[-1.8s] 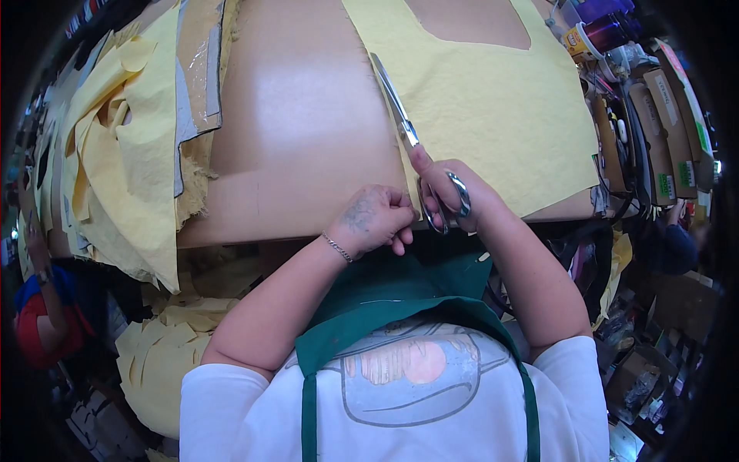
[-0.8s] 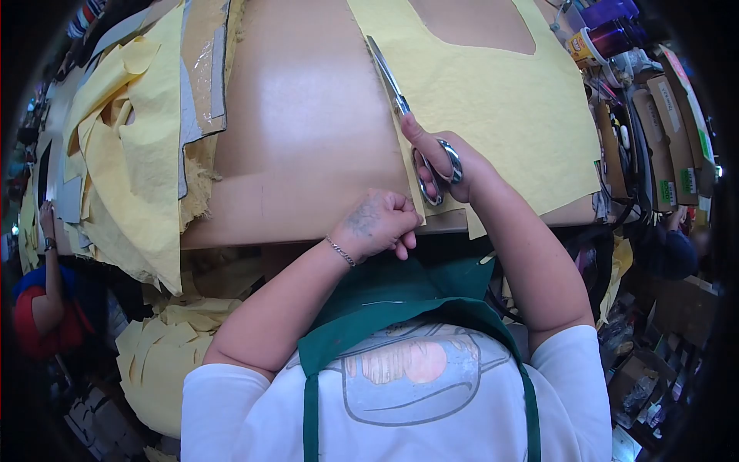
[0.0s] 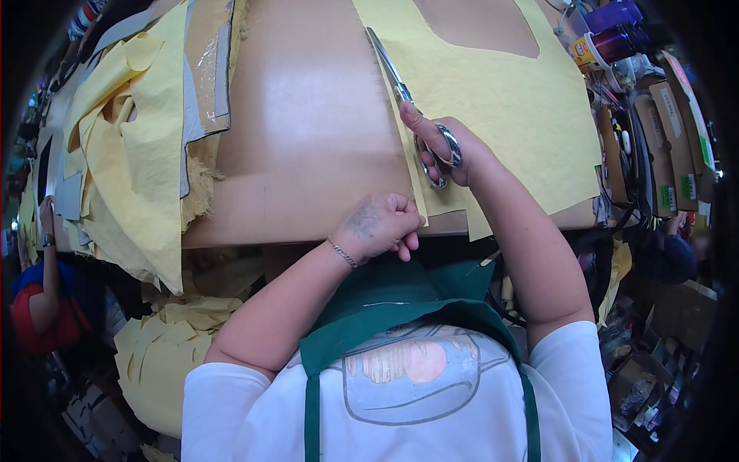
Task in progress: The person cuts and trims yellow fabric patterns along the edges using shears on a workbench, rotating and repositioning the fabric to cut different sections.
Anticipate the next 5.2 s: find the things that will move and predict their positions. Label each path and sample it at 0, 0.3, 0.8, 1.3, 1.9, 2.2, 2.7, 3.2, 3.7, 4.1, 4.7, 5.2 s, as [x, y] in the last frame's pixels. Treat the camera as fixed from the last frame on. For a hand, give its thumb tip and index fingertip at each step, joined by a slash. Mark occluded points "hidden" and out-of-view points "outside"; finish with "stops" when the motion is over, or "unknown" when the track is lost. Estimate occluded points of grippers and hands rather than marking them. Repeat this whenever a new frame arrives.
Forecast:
large metal shears: [405, 95] [403, 96] [401, 88] [384, 121] [586, 245] [607, 265] [605, 251] [562, 252] [540, 290] [543, 273] [549, 265] [548, 264]
U-shaped yellow fabric panel: [502, 113] [501, 112] [504, 112] [510, 133] [510, 133] [517, 147] [510, 133] [481, 140] [482, 142] [489, 147] hidden hidden
thin yellow fabric strip: [411, 166] [410, 166] [410, 165] [320, 230] hidden hidden hidden hidden hidden hidden hidden hidden
left hand: [425, 219]/[417, 229] [425, 218]/[417, 229] [424, 219]/[416, 230] [278, 305]/[274, 307] [290, 298]/[279, 296] [434, 210]/[437, 192] [408, 170]/[410, 164] [419, 236]/[432, 168] [479, 229]/[513, 201] [477, 236]/[510, 213] unknown
right hand: [397, 105]/[429, 153] [395, 107]/[428, 152] [388, 99]/[422, 141] [374, 172]/[416, 180] [579, 278]/[556, 274] [602, 293]/[575, 284] [598, 278]/[576, 277] [558, 288]/[539, 287] [535, 326]/[523, 326] [543, 312]/[524, 316] [550, 301]/[527, 306] [548, 299]/[528, 304]

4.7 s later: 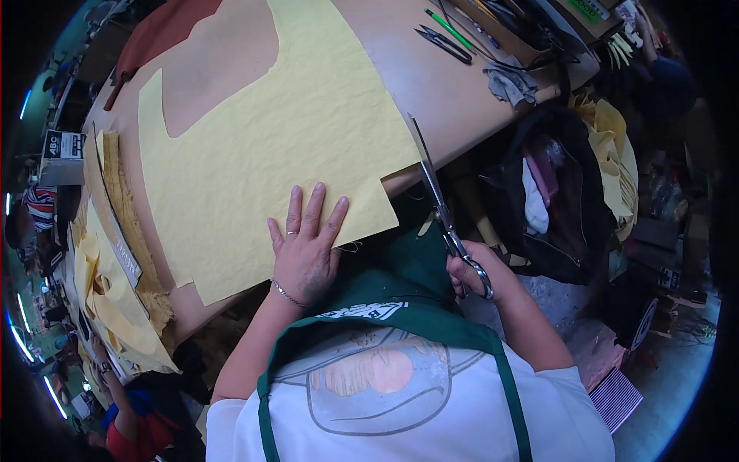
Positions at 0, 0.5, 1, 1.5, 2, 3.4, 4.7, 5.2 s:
U-shaped yellow fabric panel: hidden hidden [265, 168] [265, 169] [265, 170] [273, 183] [278, 190] [279, 192]

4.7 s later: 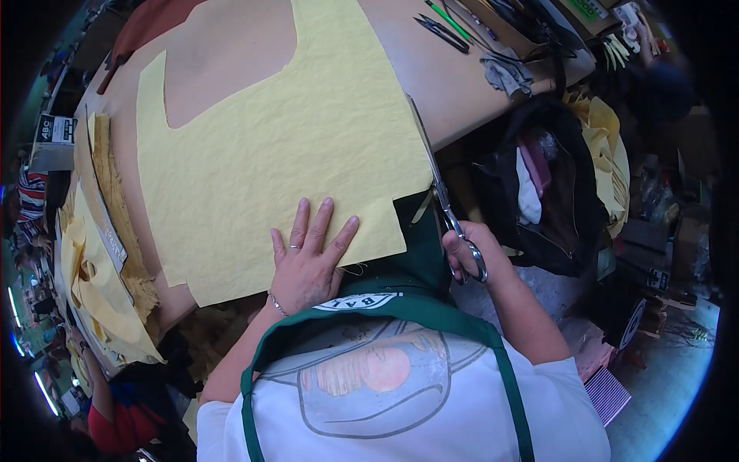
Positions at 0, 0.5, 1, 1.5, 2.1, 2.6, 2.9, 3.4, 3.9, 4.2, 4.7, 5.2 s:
large metal shears: [441, 191] [442, 195] [441, 186] [439, 176] [440, 179] [441, 179] [433, 151] [437, 163] [437, 166] [431, 141] stops
U-shaped yellow fabric panel: [270, 167] [271, 169] [272, 171] [274, 172] [274, 173] [274, 174] [275, 176] [274, 179] stops

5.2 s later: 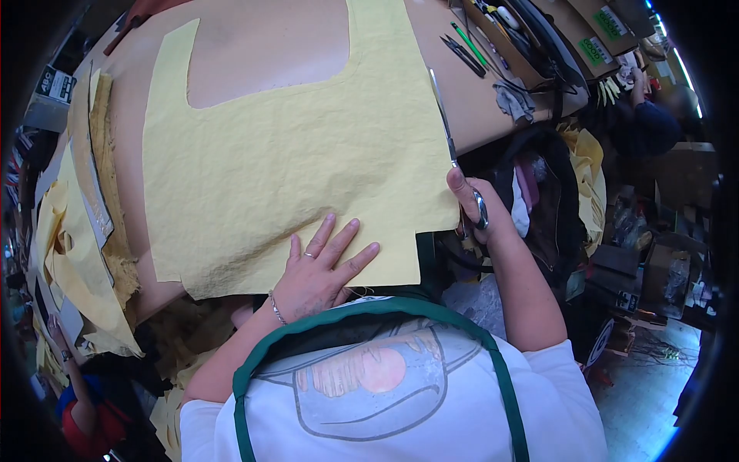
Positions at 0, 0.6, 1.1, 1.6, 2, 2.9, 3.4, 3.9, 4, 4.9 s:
large metal shears: [451, 149] [453, 156] [450, 133] [452, 140] [451, 127] [454, 134] [451, 115] [451, 118] [452, 120] [449, 100]
U-shaped yellow fabric panel: [293, 169] [293, 170] [293, 175] [295, 176] [295, 186] [296, 191] [295, 194] stops
left hand: [335, 289]/[375, 248] [337, 292]/[374, 250] [338, 296]/[373, 257] [345, 298]/[373, 259] [345, 307]/[374, 270] [347, 312]/[374, 277] [348, 318]/[373, 280] [348, 321]/[372, 282] stops
right hand: [453, 173]/[451, 208] [447, 175]/[451, 210] [455, 151]/[455, 190] [447, 158]/[453, 197] [456, 143]/[458, 186] [453, 148]/[460, 188] [453, 127]/[459, 170] [449, 131]/[457, 174] [448, 131]/[458, 176] [452, 111]/[453, 151]

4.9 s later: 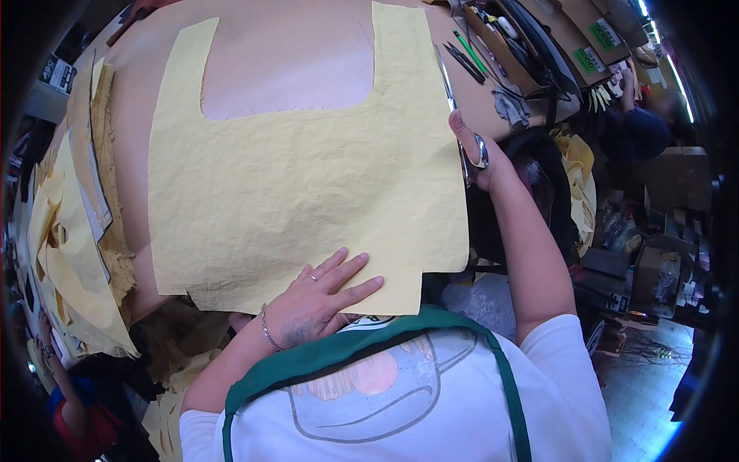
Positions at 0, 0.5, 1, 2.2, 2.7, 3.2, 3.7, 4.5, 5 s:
large metal shears: [453, 104] [454, 110] [452, 93] [450, 85] [449, 84] [450, 87] [446, 71] stops
U-shaped yellow fabric panel: [306, 193] [307, 196] [304, 198] [303, 202] [303, 203] [302, 203] [301, 206] stops
left hand: [353, 318]/[381, 281] [355, 320]/[382, 282] [349, 324]/[380, 287] [346, 330]/[377, 297] [346, 331]/[378, 300] [345, 329]/[376, 301] [346, 335]/[375, 305] stops
right hand: [457, 114]/[455, 153] [448, 123]/[446, 146] [453, 103]/[457, 143] [448, 92]/[443, 127] [447, 92]/[446, 118] [446, 93]/[453, 127] [443, 74]/[440, 113] [443, 65]/[436, 101] [440, 72]/[438, 106]

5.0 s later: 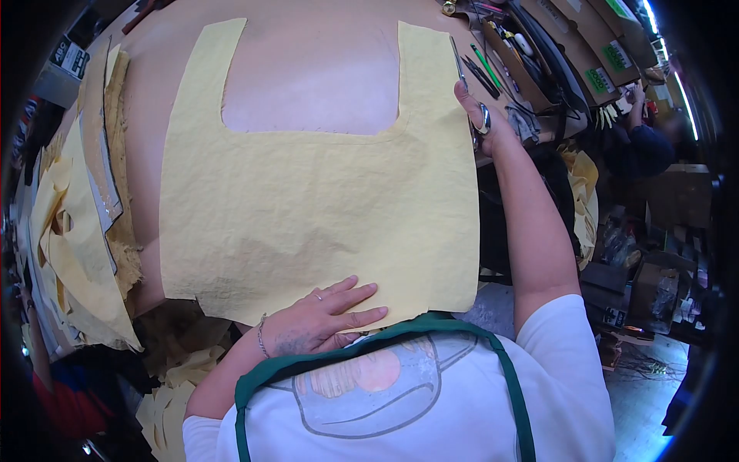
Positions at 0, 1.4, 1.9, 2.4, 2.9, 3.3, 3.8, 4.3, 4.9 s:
large metal shears: [463, 80] [461, 69] [521, 73] [472, 79] [504, 179] [452, 129] [503, 175] [479, 228] [473, 213]
U-shaped yellow fabric panel: [319, 213] [316, 213] [305, 192] [268, 156] [256, 146] [249, 134] [214, 135] [231, 119] [253, 119]
left hand: [359, 338]/[385, 312] [355, 338]/[380, 307] [185, 207]/[161, 185] [143, 37]/[144, 13] [185, 189]/[158, 187] [170, 154]/[174, 136] [217, 130]/[212, 98] [420, 142]/[425, 132] [423, 176]/[436, 164]
right hand: [458, 86]/[453, 118] [453, 69]/[458, 98] [497, 94]/[507, 112] [468, 115]/[483, 104] [491, 210]/[496, 203] [462, 165]/[473, 147] [488, 215]/[492, 223] [494, 260]/[475, 277] [481, 250]/[467, 262]

